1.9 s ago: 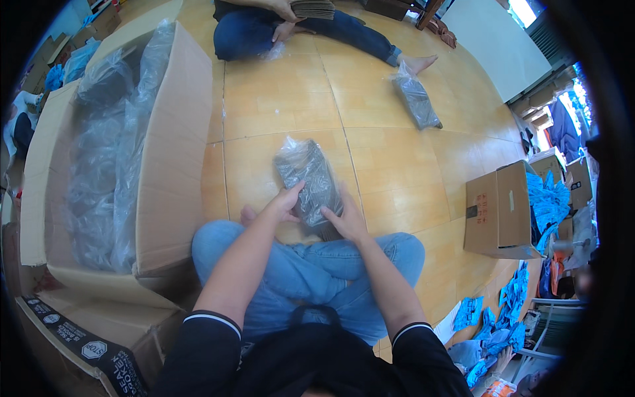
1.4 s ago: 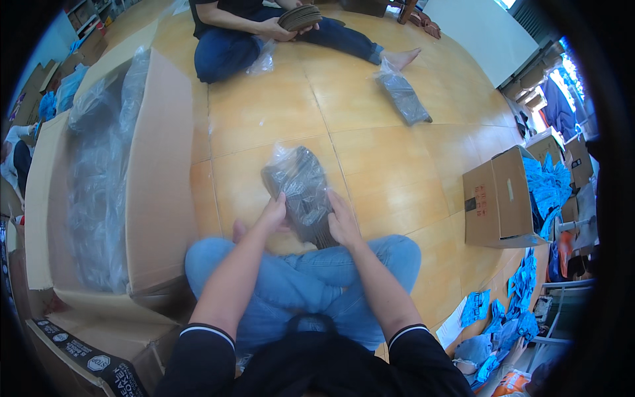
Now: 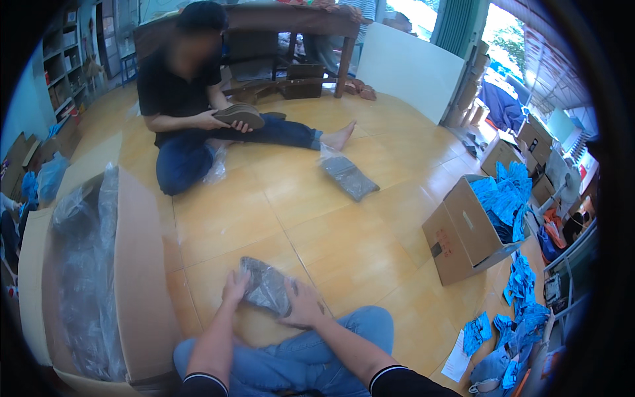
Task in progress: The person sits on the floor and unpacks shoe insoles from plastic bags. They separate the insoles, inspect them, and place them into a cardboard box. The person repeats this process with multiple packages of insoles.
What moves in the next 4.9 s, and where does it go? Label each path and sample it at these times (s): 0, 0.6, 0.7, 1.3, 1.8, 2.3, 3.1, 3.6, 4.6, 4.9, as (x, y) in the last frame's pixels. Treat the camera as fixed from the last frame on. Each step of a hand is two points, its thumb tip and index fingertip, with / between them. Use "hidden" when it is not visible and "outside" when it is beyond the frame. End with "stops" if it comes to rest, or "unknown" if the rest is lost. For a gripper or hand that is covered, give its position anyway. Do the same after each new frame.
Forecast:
clear plastic bag: (264, 286) (265, 297) (263, 297) (243, 302) (214, 305) (230, 318) (216, 322) stops
stack of brown insoles: (272, 290) (278, 301) (274, 299) (260, 301) (275, 287) (275, 286) (287, 276) (276, 279) (275, 286) (279, 297)
left hand: (248, 270)/(236, 266) (248, 269)/(248, 271) (243, 268)/(244, 272) (217, 280)/(215, 280) (184, 305)/(180, 301) (225, 335)/(221, 340) (254, 291)/(246, 282) (251, 269)/(240, 264) (237, 278)/(248, 277) (261, 296)/(270, 286)
right hand: (278, 321)/(287, 279) (280, 325)/(282, 286) (281, 326)/(282, 286) (278, 328)/(272, 287) (286, 317)/(288, 274) (284, 314)/(289, 272) (287, 303)/(306, 265) (283, 312)/(292, 270) stops

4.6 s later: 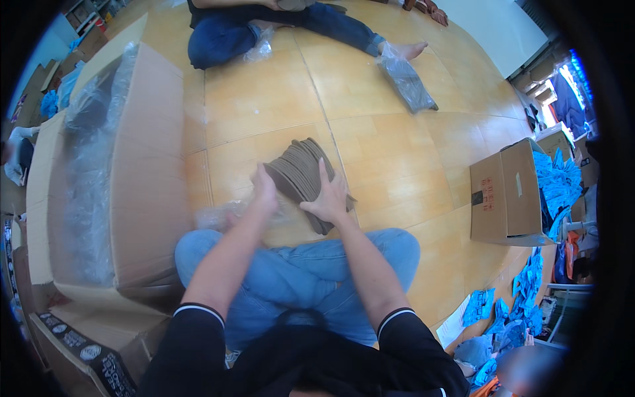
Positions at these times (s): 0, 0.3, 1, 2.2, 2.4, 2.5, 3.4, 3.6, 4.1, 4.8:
stack of brown insoles: (306, 179) (304, 186) (390, 159) (354, 206) stops
brown insole: hidden hidden hidden (392, 101) (392, 101) (392, 101) (390, 101) (374, 106) (380, 122) (398, 208)
brown insole: hidden hidden (261, 125) (280, 155) stops
brown insole: hidden hidden hidden (349, 76) (349, 76) (347, 74) (319, 121) stops
left hand: (265, 164)/(277, 166) (287, 188)/(300, 179) (330, 176)/(335, 174) (293, 176)/(276, 155) (296, 177)/(279, 154) (296, 177)/(279, 154) (294, 173)/(275, 151) (295, 172)/(275, 151) (275, 147)/(267, 143) (337, 216)/(338, 209)
right hand: (304, 207)/(324, 159) (303, 212)/(329, 160) (343, 190)/(341, 186) (379, 153)/(381, 148) (346, 105)/(358, 99) (336, 92)/(353, 86) (378, 110)/(399, 103) (366, 117)/(385, 103) (382, 141)/(391, 135) (420, 197)/(400, 192)

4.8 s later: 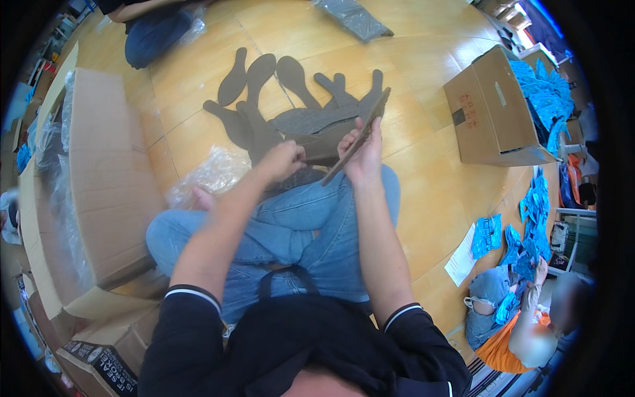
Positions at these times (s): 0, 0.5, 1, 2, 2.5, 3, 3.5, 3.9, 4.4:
stack of brown insoles: (317, 147) (317, 147) (317, 147) (339, 135) (328, 132) (349, 126) (343, 131) (346, 134) (259, 153)
gray-backed insole: hidden hidden (272, 133) (207, 139) stops
left hand: (301, 162)/(301, 154) (308, 171)/(307, 159) (263, 136)/(262, 141) (275, 167)/(253, 138) (221, 125)/(220, 105) (270, 113)/(268, 116) (251, 147)/(245, 148) (264, 132)/(248, 119) (231, 103)/(231, 101)
right hand: (382, 120)/(359, 120) (383, 121)/(376, 116) (370, 120)/(364, 115) (352, 119)/(351, 115) (337, 120)/(331, 111) (369, 113)/(350, 106) (369, 117)/(345, 109) (374, 118)/(346, 108) (280, 156)/(288, 122)

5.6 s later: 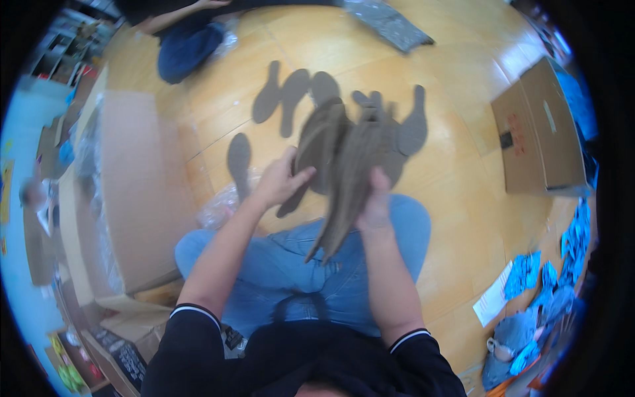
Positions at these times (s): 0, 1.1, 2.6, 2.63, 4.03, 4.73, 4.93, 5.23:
stack of brown insoles: (357, 174) (447, 202) (456, 203) (453, 203) (448, 180) (382, 163) (384, 163) (399, 167)
gray-backed insole: (414, 124) (414, 124) (414, 124) (414, 124) (418, 119) (295, 164) (244, 167) (244, 157)
left hand: (308, 173)/(299, 157) (355, 202)/(353, 184) (343, 179)/(328, 156) (346, 178)/(332, 156) (419, 144)/(396, 103) (270, 160)/(283, 151) (235, 157)/(238, 156) (244, 154)/(241, 156)
right hand: (378, 166)/(351, 152) (454, 172)/(451, 173) (463, 176)/(464, 175) (461, 176)/(462, 172) (447, 161)/(443, 145) (389, 164)/(383, 142) (399, 159)/(389, 141) (430, 157)/(409, 137)

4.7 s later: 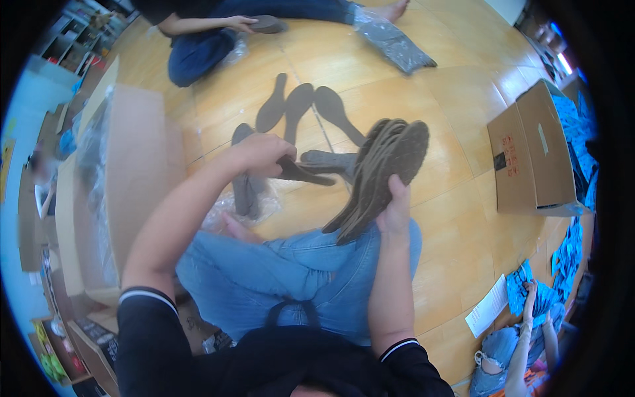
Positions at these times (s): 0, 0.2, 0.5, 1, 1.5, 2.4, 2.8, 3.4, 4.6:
stack of brown insoles: (382, 177) (384, 177) (397, 181) (420, 193) (414, 190) (403, 179) (401, 176) (397, 173) (385, 170)
brown insole: (272, 106) (272, 106) (272, 106) (272, 106) (272, 106) (272, 106) (272, 106) (272, 106) (356, 146)
brown insole: (297, 108) (297, 108) (297, 108) (297, 108) (297, 108) (297, 108) (297, 108) (300, 105) (360, 139)
brown insole: (334, 111) (334, 111) (334, 111) (334, 111) (334, 111) (334, 111) (334, 111) (305, 98) (362, 149)
gray-backed insole: (300, 173) (248, 172) (247, 163) (242, 156) hidden hidden hidden hidden hidden
gray-backed insole: (332, 162) (332, 162) (332, 162) (356, 167) (282, 134) (243, 160) stops
brown insole: hidden hidden hidden hidden (357, 182) (359, 141) (408, 145) (399, 139) hidden
left hand: (274, 167)/(287, 160) (239, 162)/(242, 162) (247, 160)/(244, 163) (326, 165)/(327, 150) (277, 168)/(262, 161) (337, 175)/(340, 160) (360, 129)/(351, 122) (308, 131)/(291, 109) (346, 149)/(344, 117)
right hand: (388, 177)/(384, 157) (398, 174)/(389, 157) (427, 173)/(408, 154) (452, 190)/(427, 158) (451, 178)/(428, 158) (446, 175)/(419, 149) (431, 173)/(411, 154) (425, 169)/(406, 154) (415, 156)/(383, 147)

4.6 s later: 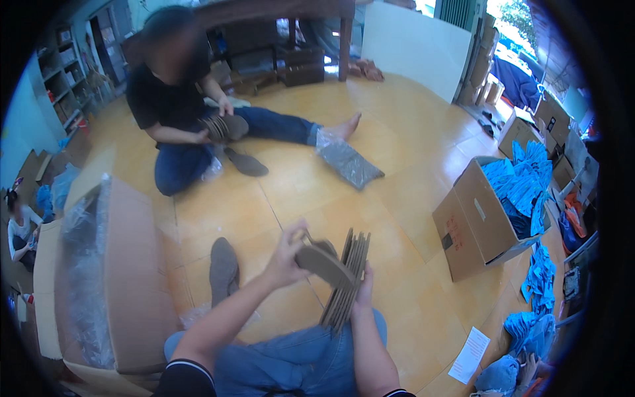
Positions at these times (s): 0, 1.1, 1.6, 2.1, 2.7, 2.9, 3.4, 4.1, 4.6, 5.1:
stack of brown insoles: (346, 278) (278, 320) (276, 319) (196, 314) (209, 314) (210, 305) (247, 293) (238, 291) (236, 276) (248, 298)
left hand: (314, 266)/(311, 242) (247, 319)/(266, 312) (238, 315)/(251, 296) (185, 341)/(203, 297) (178, 352)/(195, 299) (186, 337)/(212, 294) (185, 272)/(210, 257) (175, 273)/(195, 255) (239, 316)/(219, 279) (219, 299)/(240, 280)
right hand: (369, 262)/(343, 260) (308, 311)/(288, 299) (278, 331)/(285, 298) (301, 323)/(297, 292) (295, 316)/(266, 303) (289, 316)/(263, 305) (318, 299)/(312, 289) (317, 282)/(296, 279) (281, 295)/(284, 282) (261, 310)/(255, 295)

